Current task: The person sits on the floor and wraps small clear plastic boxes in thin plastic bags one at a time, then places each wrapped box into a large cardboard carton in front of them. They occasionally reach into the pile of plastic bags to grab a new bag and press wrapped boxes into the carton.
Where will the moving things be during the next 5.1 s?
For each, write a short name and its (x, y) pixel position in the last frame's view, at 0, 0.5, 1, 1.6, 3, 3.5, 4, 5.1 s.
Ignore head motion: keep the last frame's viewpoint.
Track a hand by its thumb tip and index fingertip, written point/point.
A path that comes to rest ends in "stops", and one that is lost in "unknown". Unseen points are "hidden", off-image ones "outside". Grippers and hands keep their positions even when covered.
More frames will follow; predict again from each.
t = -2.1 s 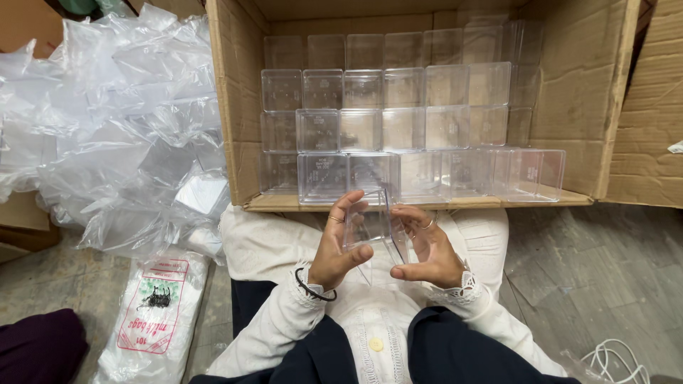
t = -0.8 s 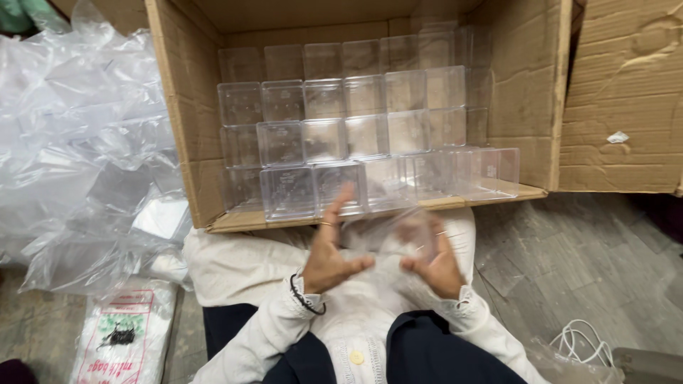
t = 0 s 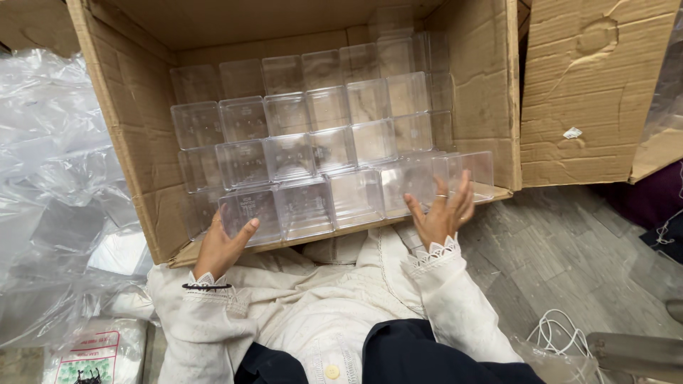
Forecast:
printed packet of plastic bags: (96, 361) (96, 361) outside outside (199, 342) (189, 349) (183, 358) (181, 352)
left hand: (256, 222)/(234, 203) (266, 217)/(234, 201) (146, 353)/(96, 359) outside (207, 307)/(213, 315) (187, 307)/(201, 318) (214, 312)/(194, 310) (228, 302)/(221, 313)
right hand: (406, 197)/(440, 177) (449, 182)/(480, 168) unknown

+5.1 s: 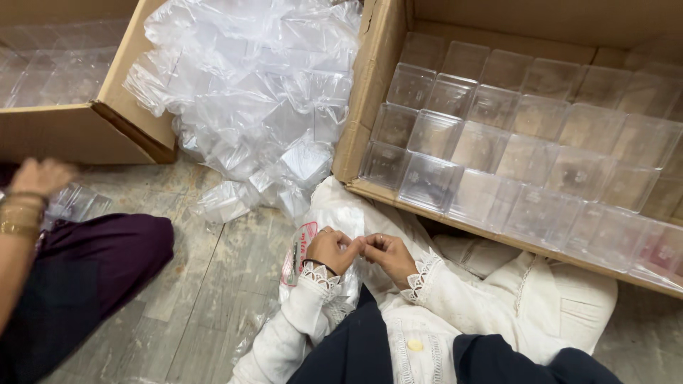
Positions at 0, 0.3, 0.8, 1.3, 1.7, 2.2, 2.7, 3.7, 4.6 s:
printed packet of plastic bags: (318, 256) (321, 258) (320, 257) (321, 256) (318, 256) (312, 259) (251, 262) (227, 262) (227, 262)
thin clear plastic bag: hidden hidden hidden hidden hidden (382, 251) (490, 271) (449, 218) (429, 227)
left hand: (358, 241)/(347, 247) (350, 239)/(346, 244) (353, 239)/(346, 244) (335, 236)/(338, 240) (353, 265)/(339, 239) (355, 266)/(338, 227) (286, 260)/(271, 232) (429, 198)/(435, 193) (438, 219)/(442, 199)
right hand: (363, 249)/(360, 248) (360, 245)/(360, 250) (360, 240)/(360, 247) (365, 240)/(369, 240) (343, 243)/(345, 251) (427, 234)/(418, 233) (522, 247)/(514, 235) (493, 227)/(481, 216) (449, 210)/(449, 212)

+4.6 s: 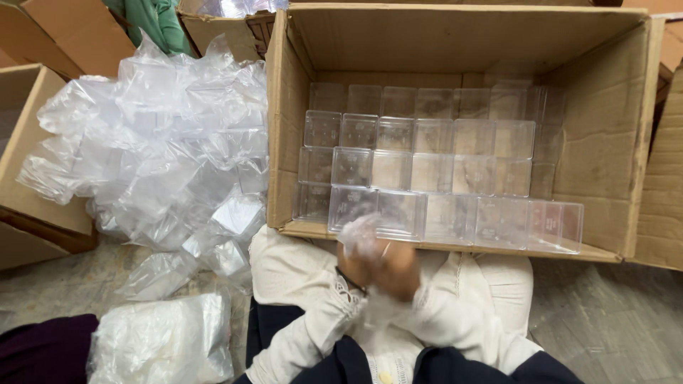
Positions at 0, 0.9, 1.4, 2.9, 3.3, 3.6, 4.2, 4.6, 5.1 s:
thin clear plastic bag: (365, 251) (373, 240) (374, 256) (379, 274) (371, 266) (374, 266) (368, 297) (339, 275) (334, 239)
left hand: (371, 241)/(369, 223) (368, 223)/(366, 221) (366, 247)/(361, 248) (374, 256)/(372, 253) (363, 250)/(359, 231) (365, 249)/(361, 246) (341, 268)/(354, 282) (300, 242)/(309, 240) (324, 206)/(331, 207)
right hand: (379, 230)/(381, 232) (401, 220)/(402, 215) (402, 238)/(400, 239) (403, 247)/(400, 241) (392, 251)/(392, 247) (395, 249)/(395, 251) (407, 242)/(403, 253) (390, 242)/(384, 230) (376, 204)/(376, 209)

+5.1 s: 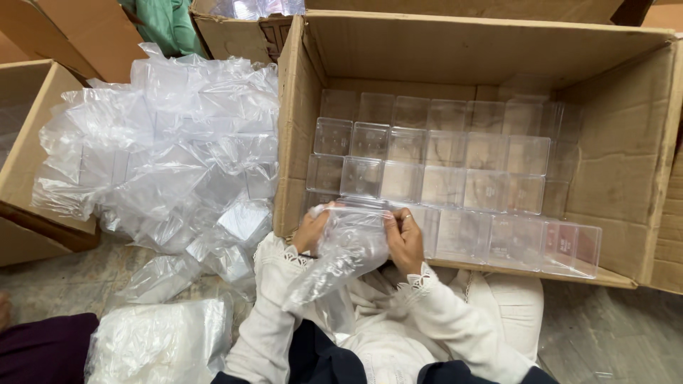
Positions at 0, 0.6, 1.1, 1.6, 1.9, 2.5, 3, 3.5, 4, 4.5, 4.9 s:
thin clear plastic bag: (341, 251) (299, 315) (290, 311) (231, 231) (231, 237) stops
clear plastic box: (357, 226) (303, 292) (296, 298) (228, 214) (232, 228) stops
thin clear plastic bag: hidden hidden hidden (305, 325) (291, 297) (347, 283) (357, 292) (371, 286) (380, 289) (378, 253) (353, 276)
clear plastic box: (418, 226) (418, 226) (418, 226) (418, 226) (418, 226) (418, 226) (418, 226) (418, 226) (418, 226) (401, 229) (366, 251)
left hand: (331, 214)/(337, 215) (275, 297)/(280, 294) (285, 284)/(286, 284) (280, 283)/(284, 281) (240, 264)/(258, 248) (342, 252)/(337, 238) (364, 264)/(361, 243) (379, 266)/(366, 271) (380, 265)/(385, 272) (373, 211)/(376, 207) (334, 233)/(337, 237)
right hand: (385, 216)/(385, 221) (328, 258)/(324, 272) (326, 311)/(320, 269) (234, 212)/(253, 214) (279, 254)/(284, 229) (364, 242)/(360, 234) (382, 268)/(385, 252) (397, 265)/(396, 260) (407, 261)/(404, 269) (430, 223)/(435, 211) (401, 246)/(400, 247)

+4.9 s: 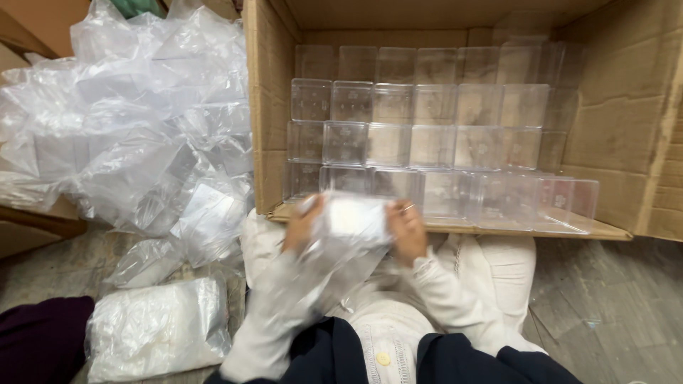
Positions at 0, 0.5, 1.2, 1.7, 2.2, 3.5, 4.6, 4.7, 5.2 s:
thin clear plastic bag: (344, 245) (296, 312) (183, 184) (196, 164) (285, 239) (309, 226) (312, 236) (312, 236) (307, 261)
clear plastic box: (355, 220) (293, 293) (185, 184) (198, 162) (278, 230) (313, 232) (315, 239) (315, 240) (316, 252)
left hand: (322, 203)/(326, 207) (280, 280)/(288, 282) (161, 168)/(178, 178) (177, 159)/(193, 169) (259, 257)/(258, 244) (298, 255)/(303, 220) (299, 256)/(287, 201) (302, 258)/(291, 203) (289, 253)/(312, 231)
right hand: (391, 212)/(390, 212) (303, 254)/(302, 252) (364, 253)/(366, 238) (365, 240)/(371, 226) (303, 256)/(302, 211) (334, 265)/(332, 211) (334, 271)/(331, 216) (332, 271)/(330, 216) (342, 280)/(324, 216)

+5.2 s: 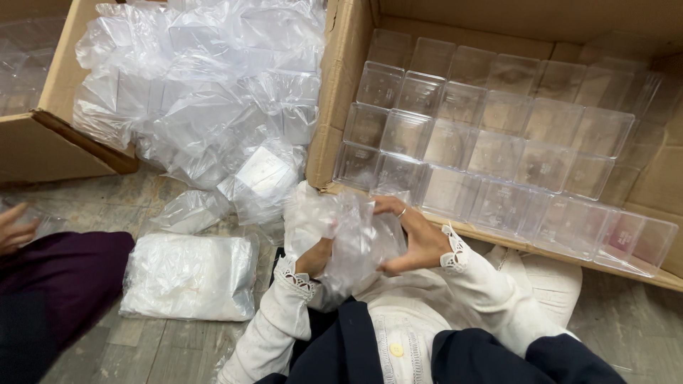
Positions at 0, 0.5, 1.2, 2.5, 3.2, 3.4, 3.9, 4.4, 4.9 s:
thin clear plastic bag: (347, 243) (348, 222) (335, 218) (343, 238) (346, 243) (345, 244) (346, 239) (342, 240) (342, 242)
clear plastic box: (357, 237) (352, 227) (345, 223) (342, 228) stops
left hand: (331, 232)/(352, 216) (347, 248)/(332, 195) (338, 227)/(337, 197) (334, 253)/(319, 200) (338, 259)/(327, 203) (336, 256)/(327, 204) (332, 251)/(327, 199) (336, 254)/(330, 203) (329, 252)/(328, 208)
right hand: (382, 269)/(375, 203) (374, 260)/(380, 211) (369, 256)/(377, 202) (362, 252)/(357, 207) (361, 259)/(368, 218) (356, 259)/(361, 216) (365, 253)/(372, 208) (360, 258)/(362, 212) (355, 258)/(360, 214)

